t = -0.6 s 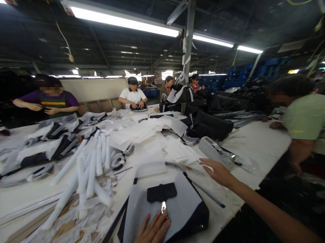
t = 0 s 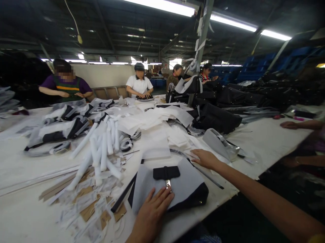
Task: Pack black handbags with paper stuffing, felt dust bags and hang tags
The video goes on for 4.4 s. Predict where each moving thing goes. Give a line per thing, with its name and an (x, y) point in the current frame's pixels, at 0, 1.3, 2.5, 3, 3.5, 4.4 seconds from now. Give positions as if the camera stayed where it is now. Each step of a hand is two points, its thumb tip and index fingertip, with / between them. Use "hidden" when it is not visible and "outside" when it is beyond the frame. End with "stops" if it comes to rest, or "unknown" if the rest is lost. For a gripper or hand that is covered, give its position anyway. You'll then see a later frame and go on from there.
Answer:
rectangular white foam pad: hidden (190, 147) (163, 187) (164, 190) (167, 190) (172, 191)
left hand: (156, 206)/(174, 195) (158, 207)/(174, 195) (161, 209)/(173, 195) (160, 208)/(174, 197) (171, 212)/(175, 199) (171, 206)/(177, 193)
right hand: (193, 159)/(190, 152) (200, 153)/(195, 150) (183, 195)/(169, 184) (189, 198)/(168, 193) (187, 201)/(170, 193) (142, 172)/(140, 174)

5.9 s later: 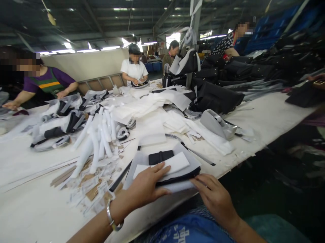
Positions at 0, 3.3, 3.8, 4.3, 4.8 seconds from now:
black handbag with white wrap: (164, 170) (148, 144) (146, 145) (151, 147) (145, 144)
rectangular white foam pad: (162, 167) hidden hidden (145, 142) hidden
white foam tube: (178, 187) (147, 148) (147, 148) (153, 150) (145, 147)
left hand: (167, 191)/(170, 167) (142, 158)/(134, 145) (142, 161)/(134, 144) (144, 163)/(139, 146) (140, 160)/(132, 144)
right hand: (201, 185)/(190, 180) (206, 131)/(208, 130) (180, 156)/(180, 147) (160, 163)/(156, 157) unknown

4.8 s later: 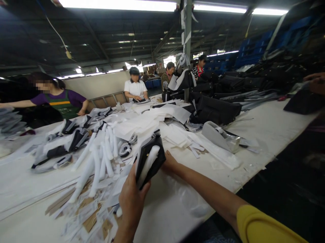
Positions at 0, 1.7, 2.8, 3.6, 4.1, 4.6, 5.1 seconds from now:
black handbag with white wrap: (147, 161) (163, 188) (159, 194) stops
white tissue paper sheet: hidden (142, 140) (142, 150) stops
translucent tape strip: hidden hidden hidden (168, 208) (171, 197) (169, 186) (176, 174)
left hand: (143, 179)/(135, 162) (181, 196)/(180, 189) (178, 205)/(179, 191) (176, 203)/(178, 190) (174, 202)/(177, 190) (177, 205)/(178, 190) (179, 205)/(178, 190)

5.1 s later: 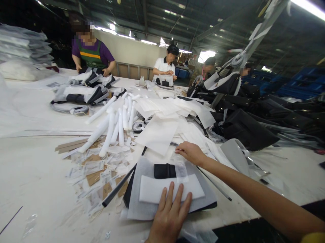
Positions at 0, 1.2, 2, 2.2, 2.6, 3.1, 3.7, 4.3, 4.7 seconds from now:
left hand: (186, 208)/(191, 194) (186, 204)/(191, 193) (184, 207)/(191, 194) (183, 208)/(189, 194) (181, 208)/(196, 199) (187, 212)/(197, 201) (188, 211)/(194, 199) (189, 210)/(195, 201) (190, 214)/(195, 201)
right hand: (176, 152)/(175, 153) (178, 149)/(178, 151) (198, 190)/(193, 190) (201, 197)/(196, 195) (208, 210)/(197, 203) (203, 199)/(198, 198) (180, 175)/(179, 170) (182, 176)/(186, 176) (185, 175)/(179, 166)

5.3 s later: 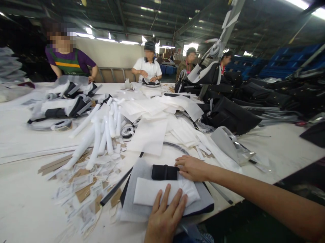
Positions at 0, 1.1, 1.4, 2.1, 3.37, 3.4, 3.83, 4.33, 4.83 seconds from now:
translucent tape strip: hidden (187, 230) (193, 228) (185, 180) (186, 178) (186, 178) (186, 178) (186, 178) hidden
translucent tape strip: hidden hidden hidden outside outside outside outside (196, 198) (188, 186)
left hand: (183, 211)/(187, 197) (167, 203)/(186, 192) (167, 197)/(184, 187) (175, 198)/(185, 189) (179, 205)/(192, 196) (179, 205)/(192, 197) (178, 206)/(192, 198) (184, 207)/(187, 200) (182, 204)/(187, 193)
right hand: (180, 173)/(179, 174) (194, 232)/(190, 233) outside (202, 196)/(188, 190) (199, 238)/(187, 231) (199, 238)/(188, 231) outside (202, 196)/(188, 194) (185, 180)/(188, 181)

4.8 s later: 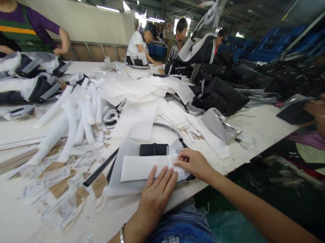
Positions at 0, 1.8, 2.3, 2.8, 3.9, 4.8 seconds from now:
right hand: (175, 162)/(179, 163) (272, 125)/(257, 130) (246, 143)/(241, 145) (263, 155)/(254, 151) (176, 163)/(180, 158) (172, 156)/(176, 146)

